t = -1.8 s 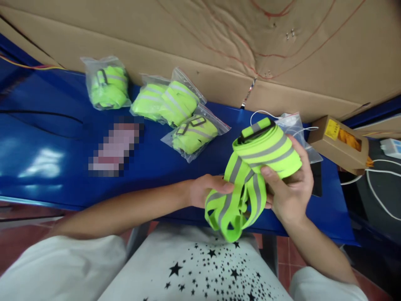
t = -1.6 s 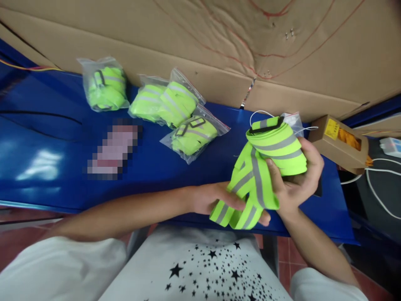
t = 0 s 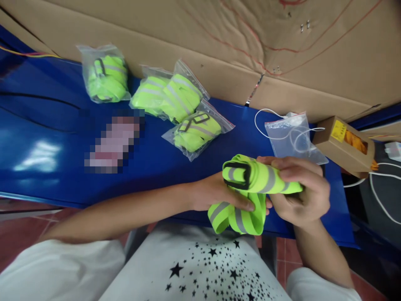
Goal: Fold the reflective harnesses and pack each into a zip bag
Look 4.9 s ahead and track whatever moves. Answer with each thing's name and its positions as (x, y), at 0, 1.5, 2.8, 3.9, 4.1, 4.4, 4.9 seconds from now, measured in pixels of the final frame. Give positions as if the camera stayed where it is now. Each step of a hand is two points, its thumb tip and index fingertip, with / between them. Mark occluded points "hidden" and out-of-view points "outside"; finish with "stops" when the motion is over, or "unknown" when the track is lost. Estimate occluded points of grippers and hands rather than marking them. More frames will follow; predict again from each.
neon yellow reflective harness: (247, 186) (234, 186) (237, 164) (240, 162) (240, 166) (226, 162) (206, 142)
clear plastic zip bag: (293, 140) (293, 140) (293, 140) (293, 140) (293, 140) (297, 143) (267, 165)
left hand: (259, 212)/(264, 198) (231, 207)/(243, 190) (242, 180)/(246, 143) (252, 184)/(246, 151) (253, 186)/(246, 151) (235, 174)/(228, 147) (218, 150)/(213, 131)
right hand: (263, 185)/(275, 171) (237, 194)/(235, 166) (250, 174)/(265, 141) (241, 173)/(246, 153) (258, 175)/(254, 150) (271, 140)/(276, 129) (249, 159)/(261, 158)

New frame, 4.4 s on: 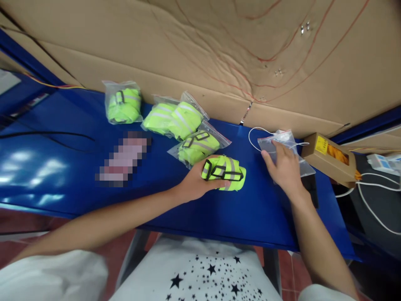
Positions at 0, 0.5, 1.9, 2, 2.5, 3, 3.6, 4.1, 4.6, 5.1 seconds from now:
neon yellow reflective harness: (224, 173) (207, 156) (219, 175) (219, 175) (214, 165) (215, 171) (215, 173) (213, 168) (228, 196) (228, 197)
clear plastic zip bag: (285, 156) (262, 176) (250, 156) (251, 157) (252, 156) (257, 160) (247, 158) (241, 155) (233, 159) (233, 158)
left hand: (232, 183)/(225, 160) (217, 162)/(212, 146) (225, 183)/(227, 167) (224, 181)/(227, 165) (221, 171)/(219, 155) (224, 178)/(219, 162) (226, 186)/(219, 161) (223, 177)/(214, 159) (223, 209)/(236, 206) (222, 209)/(236, 212)
right hand: (263, 153)/(267, 144) (246, 170)/(256, 170) (245, 178)/(239, 174) (244, 179)/(237, 175) (246, 175)/(243, 169) (242, 178)/(238, 171) (244, 181)/(235, 171) (244, 182)/(235, 162) (244, 182)/(233, 170) (239, 176)/(239, 173)

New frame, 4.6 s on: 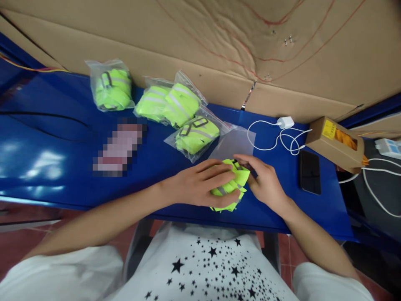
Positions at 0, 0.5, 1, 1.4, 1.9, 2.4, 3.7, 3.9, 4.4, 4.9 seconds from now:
neon yellow reflective harness: (229, 184) (229, 185) (228, 183) (231, 183) (226, 172) (217, 156) (219, 159) (221, 160) (226, 174) (229, 174)
clear plastic zip bag: (235, 146) (235, 145) (239, 142) (244, 136) (240, 132) (239, 142) (239, 145) (242, 147) (243, 145) (240, 147)
left hand: (225, 197)/(238, 194) (223, 197)/(238, 200) (221, 185)/(236, 191) (227, 184)/(239, 183) (217, 173)/(233, 167) (223, 159)/(226, 142) (228, 171)/(225, 143) (231, 171)/(228, 146) (223, 183)/(238, 164) (222, 177)/(234, 175)
right hand: (246, 170)/(234, 158) (240, 164)/(240, 161) (243, 161)/(240, 162) (244, 166)/(238, 163) (245, 166)/(241, 158) (231, 176)/(239, 155) (235, 174)/(238, 176) (232, 175)/(232, 180) (238, 182)/(240, 160) (240, 169)/(236, 166)

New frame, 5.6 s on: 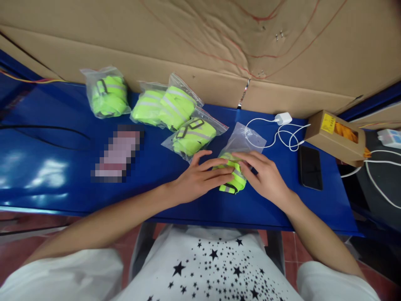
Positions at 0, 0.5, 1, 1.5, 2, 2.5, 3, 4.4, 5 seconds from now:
neon yellow reflective harness: (231, 174) (234, 173) (231, 189) (247, 177) (244, 189) (250, 205) (232, 189) (247, 169) (233, 178)
clear plastic zip bag: (242, 145) (244, 141) (226, 156) (226, 184) (224, 191) (232, 206) (230, 190) (245, 171) (231, 177)
left hand: (221, 180)/(232, 179) (223, 180)/(236, 178) (225, 191)/(234, 171) (236, 213)/(239, 163) (244, 208)/(245, 184) (261, 218)/(259, 189) (241, 172)/(243, 149) (142, 156)/(136, 131) (205, 177)/(205, 148)
right hand: (241, 165)/(234, 155) (242, 164)/(234, 163) (240, 178)/(235, 171) (246, 180)/(246, 161) (251, 197)/(244, 174) (252, 204)/(254, 195) (243, 193)/(237, 163) (266, 157)/(265, 153) (253, 166)/(245, 163)

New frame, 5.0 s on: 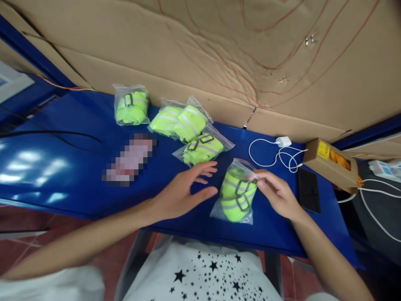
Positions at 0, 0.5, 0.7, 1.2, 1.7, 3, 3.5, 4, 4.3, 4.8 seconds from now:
neon yellow reflective harness: (237, 193) (219, 219) (217, 221) (221, 214) (224, 214) (222, 217) stops
clear plastic zip bag: (236, 192) (220, 216) (217, 216) (221, 211) (223, 210) (221, 213) stops
left hand: (214, 190)/(215, 163) (228, 203)/(240, 195) (229, 193)/(233, 185) (222, 182)/(221, 183) (225, 183)/(226, 181) (225, 183)/(227, 184) stops
right hand: (257, 183)/(250, 180) (248, 204)/(241, 190) (241, 201)/(239, 198) (240, 186)/(240, 185) (243, 185)/(241, 178) (245, 185)/(245, 188) (245, 186)/(245, 188) (244, 189)/(242, 190) stops

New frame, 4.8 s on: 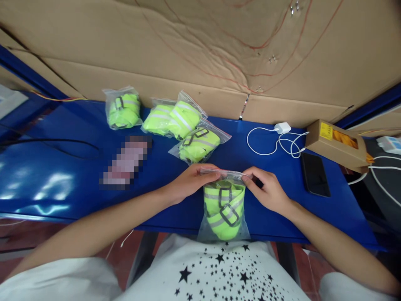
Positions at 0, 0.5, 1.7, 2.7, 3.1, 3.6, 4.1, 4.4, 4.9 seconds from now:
neon yellow reflective harness: (224, 209) (224, 210) (230, 212) (230, 215) (230, 216) (231, 215) (231, 217) (230, 220) (228, 220)
clear plastic zip bag: (224, 206) (224, 206) (229, 208) (228, 211) (228, 212) (230, 212) (229, 214) stops
left hand: (224, 175)/(225, 176) (223, 175)/(225, 177) (223, 175)/(224, 177) (224, 177)/(217, 181) (225, 176)/(218, 181) (223, 177)/(222, 180) (229, 182)/(227, 183) stops
right hand: (243, 178)/(242, 181) (243, 180)/(242, 181) (242, 182)/(241, 183) (239, 183)/(237, 186) (239, 183)/(236, 184) (241, 184)/(240, 185) (236, 184)/(235, 186) (233, 189)/(232, 185) (236, 189)/(236, 189)

